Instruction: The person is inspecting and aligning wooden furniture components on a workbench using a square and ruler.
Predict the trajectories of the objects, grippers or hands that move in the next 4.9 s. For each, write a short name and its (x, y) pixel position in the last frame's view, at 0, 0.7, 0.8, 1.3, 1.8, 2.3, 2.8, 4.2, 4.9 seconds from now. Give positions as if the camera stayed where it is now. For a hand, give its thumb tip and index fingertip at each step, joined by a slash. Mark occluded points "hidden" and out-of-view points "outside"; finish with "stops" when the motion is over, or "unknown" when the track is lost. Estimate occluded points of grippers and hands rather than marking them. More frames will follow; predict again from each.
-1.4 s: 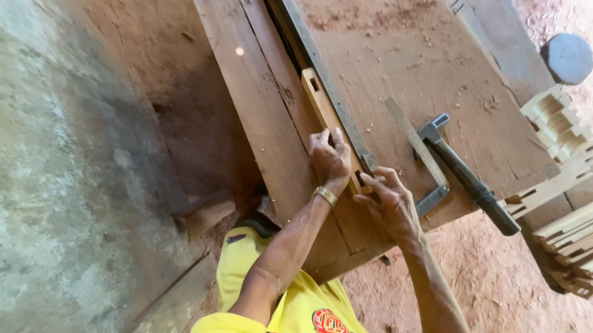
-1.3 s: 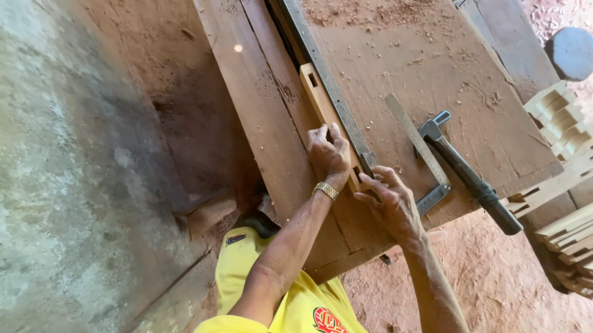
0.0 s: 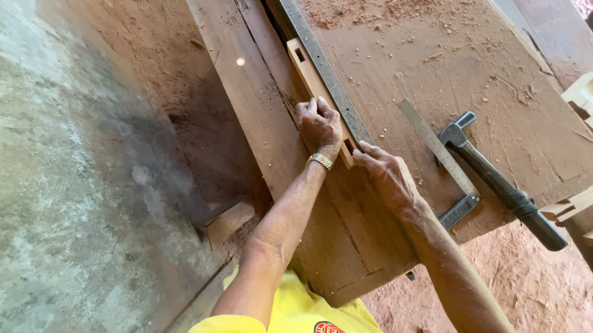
light wooden rail with mortise slots: (322, 101) (316, 84) (315, 82) (313, 75) (309, 69) (305, 63) (302, 56) (295, 45) (294, 39)
left hand: (321, 100)/(315, 97) (315, 84)/(311, 84) (314, 82)/(310, 83) (313, 74)/(308, 78) (309, 69)/(307, 73) (305, 62)/(305, 70) (301, 58)/(301, 65) (290, 43)/(291, 51) (288, 35)/(289, 45)
right hand: (370, 175)/(354, 153) (347, 141)/(344, 133) (348, 142)/(346, 137) (348, 134)/(349, 135) (343, 123)/(346, 128) (348, 125)/(337, 116) (346, 121)/(334, 113) (330, 101)/(326, 98) (325, 94)/(322, 93)

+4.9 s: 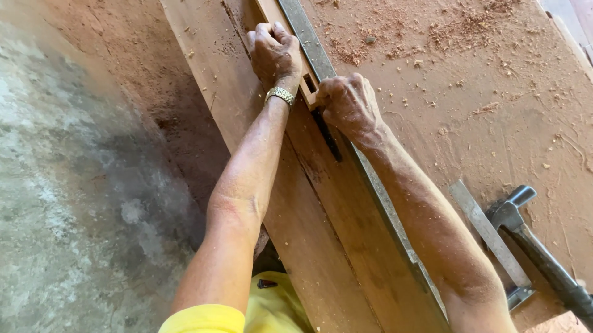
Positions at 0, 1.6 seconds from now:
light wooden rail with mortise slots: (283, 32) outside
left hand: (276, 25)/(278, 37) outside
right hand: (322, 103)/(319, 105) (463, 280)/(484, 277)

